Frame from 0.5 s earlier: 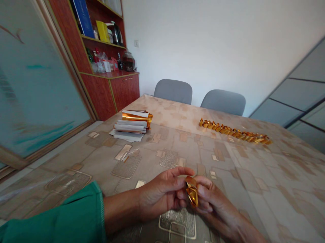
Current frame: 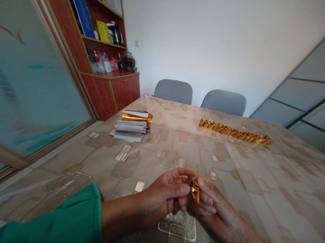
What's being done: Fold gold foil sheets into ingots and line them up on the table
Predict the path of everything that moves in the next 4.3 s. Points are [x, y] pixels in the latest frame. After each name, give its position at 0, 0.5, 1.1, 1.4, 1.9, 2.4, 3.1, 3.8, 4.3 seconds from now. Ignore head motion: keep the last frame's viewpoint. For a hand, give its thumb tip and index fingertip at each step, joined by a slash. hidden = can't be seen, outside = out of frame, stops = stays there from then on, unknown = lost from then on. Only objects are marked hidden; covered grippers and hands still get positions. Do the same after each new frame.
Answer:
folded gold foil ingot: [195, 191] [192, 196] [189, 194] [186, 189] [187, 185] [188, 190] [188, 185] [189, 186] [188, 184]
left hand: [190, 187]/[193, 177] [190, 188]/[191, 181] [193, 190]/[190, 183] [190, 183]/[188, 179] [186, 178]/[185, 174] [189, 184]/[187, 181] [186, 179]/[185, 175] [189, 183]/[186, 181] [187, 178]/[185, 177]
right hand: [200, 180]/[206, 201] [196, 185]/[204, 207] [194, 184]/[198, 201] [193, 181]/[199, 200] [192, 181]/[188, 189] [185, 183]/[182, 196] [194, 179]/[191, 200] [185, 180]/[184, 196] [185, 181]/[183, 192]

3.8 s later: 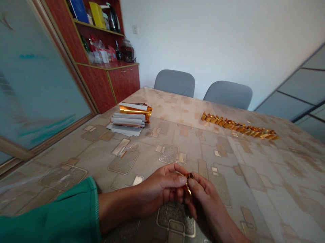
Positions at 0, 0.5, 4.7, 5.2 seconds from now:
folded gold foil ingot: [189, 183] [188, 180] [284, 136] [284, 136]
left hand: [190, 180]/[186, 177] [188, 175]/[185, 173] [135, 115]/[141, 116] [127, 115]/[128, 118]
right hand: [185, 176]/[184, 191] [185, 177]/[183, 188] [209, 151]/[207, 157] [199, 161]/[198, 166]

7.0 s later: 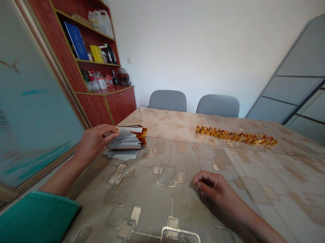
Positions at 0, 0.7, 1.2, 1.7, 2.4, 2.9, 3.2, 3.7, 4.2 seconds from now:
gold foil sheet with white back: [123, 136] [177, 170] [195, 193] [190, 205] [191, 203] [193, 201] [193, 199] [193, 199] [197, 199]
left hand: [119, 133]/[117, 134] [154, 178]/[168, 178] [176, 203]/[187, 202] [179, 208]/[183, 205] [175, 215]/[173, 216] [174, 199]/[179, 185] [178, 193]/[180, 183] [175, 194]/[181, 182] [182, 202]/[193, 197]
right hand: [194, 182]/[195, 188] [213, 168]/[199, 155] [202, 179]/[203, 182] [209, 225]/[203, 229] [212, 222]/[212, 230] [206, 200]/[215, 209] [207, 200]/[212, 207] [206, 197]/[215, 205] [206, 197]/[215, 199]

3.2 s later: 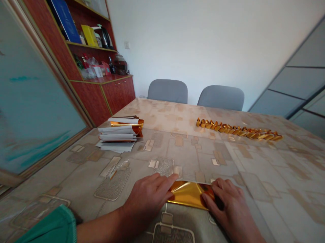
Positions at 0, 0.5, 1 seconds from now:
left hand: [173, 188]/[176, 177] [171, 188]/[177, 176] [177, 197]/[189, 192]
right hand: [203, 194]/[209, 202] [202, 192]/[211, 200] [203, 192]/[212, 194]

